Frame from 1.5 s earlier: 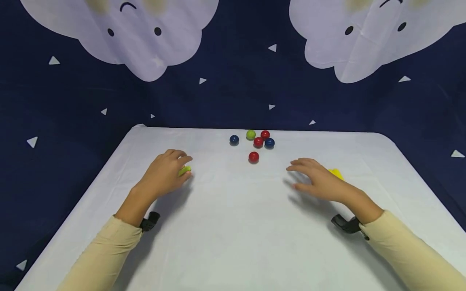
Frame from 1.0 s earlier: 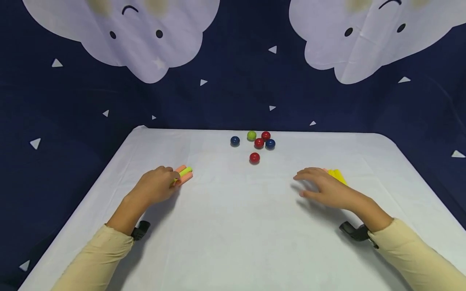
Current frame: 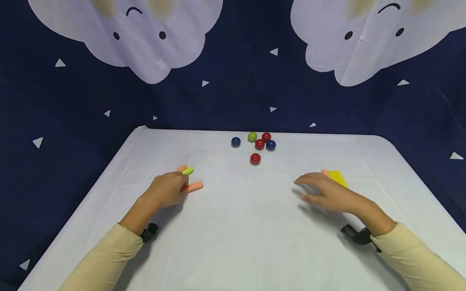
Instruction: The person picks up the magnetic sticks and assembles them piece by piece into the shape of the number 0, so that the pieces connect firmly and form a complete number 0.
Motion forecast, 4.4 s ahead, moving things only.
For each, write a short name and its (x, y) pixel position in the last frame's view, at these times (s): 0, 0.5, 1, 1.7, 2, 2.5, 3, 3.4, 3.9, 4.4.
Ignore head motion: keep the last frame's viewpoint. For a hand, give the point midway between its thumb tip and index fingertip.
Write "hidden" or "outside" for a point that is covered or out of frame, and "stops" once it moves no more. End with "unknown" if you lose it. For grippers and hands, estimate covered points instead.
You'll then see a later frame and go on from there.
salmon-orange magnetic stick: (191, 188) (209, 178) (223, 167) (229, 162) (230, 163) (240, 162) (250, 162) (250, 163) (253, 162) (255, 161)
red magnetic ball: (255, 159) (255, 159) (255, 159) (255, 159) (259, 160) (275, 160) (276, 161) (274, 162) stops
left hand: (182, 193) (201, 181) (220, 167) (227, 163) (228, 163) (238, 162) (248, 162) (248, 162) (251, 161) (252, 160)
right hand: (299, 191) (292, 190) (286, 183) (257, 158) (259, 160) (274, 161) (275, 161) (274, 161) stops

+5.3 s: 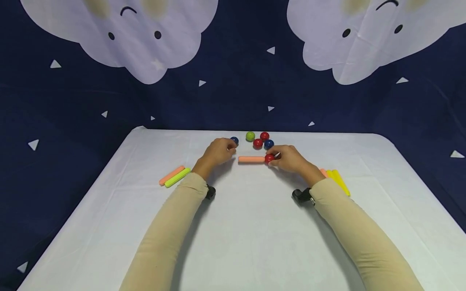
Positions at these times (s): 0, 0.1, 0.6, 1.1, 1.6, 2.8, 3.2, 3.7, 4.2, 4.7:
dark blue magnetic ball: (234, 141) (234, 141) (234, 141) (234, 141) (232, 146) (213, 153) (210, 156) (216, 158) (225, 160) (230, 160)
left hand: (236, 149) (232, 147) (229, 140) (234, 140) (232, 142) (214, 152) (210, 156) (217, 158) (226, 160) (232, 160)

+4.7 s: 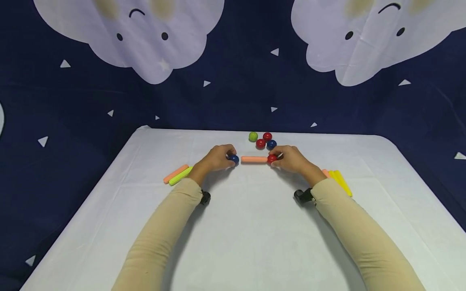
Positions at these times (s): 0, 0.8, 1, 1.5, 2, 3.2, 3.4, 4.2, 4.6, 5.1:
lime-green magnetic stick: (181, 176) (181, 176) (181, 176) (181, 176) (181, 176) (185, 178) (186, 179) (194, 181) (212, 182) (224, 183)
left hand: (236, 160) (237, 160) (237, 160) (239, 159) (233, 155) (184, 174) (187, 176) (199, 175) (216, 175) (228, 175)

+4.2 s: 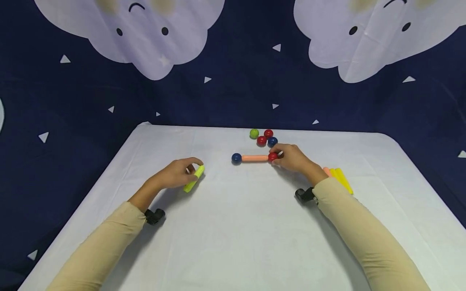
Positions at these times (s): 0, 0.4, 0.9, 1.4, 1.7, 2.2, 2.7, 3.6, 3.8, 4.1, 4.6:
lime-green magnetic stick: (194, 179) (212, 179) (224, 180) (233, 174) (233, 173) (235, 173) (236, 174) (237, 176) (236, 174) stops
left hand: (200, 172) (216, 172) (228, 173) (235, 167) (235, 166) (236, 167) (237, 168) (237, 159) stops

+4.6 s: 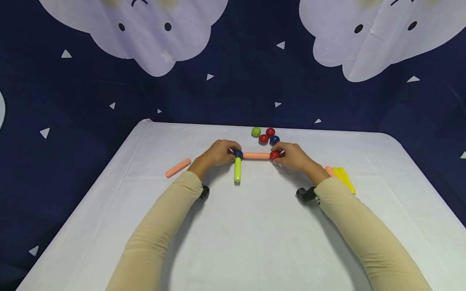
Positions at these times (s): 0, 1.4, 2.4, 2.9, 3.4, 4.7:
dark blue magnetic ball: (275, 141) (275, 141) (281, 144) (269, 158) (256, 184) (238, 188)
right hand: (273, 157) (278, 139) (282, 144) (269, 160) (255, 185) (239, 190)

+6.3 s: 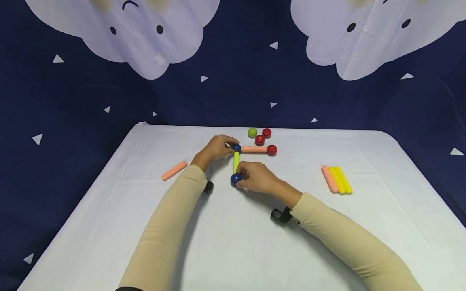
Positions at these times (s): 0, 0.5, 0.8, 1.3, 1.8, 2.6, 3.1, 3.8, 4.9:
salmon-orange magnetic stick: (174, 171) (174, 171) (174, 171) (174, 171) (176, 172) (175, 178) (177, 182) (194, 188) (232, 200)
left hand: (237, 148) (231, 146) (209, 150) (183, 163) (180, 169) (179, 174) (182, 179) (201, 183) (236, 193)
right hand: (238, 181) (249, 172) (252, 167) (241, 151) (237, 150) stops

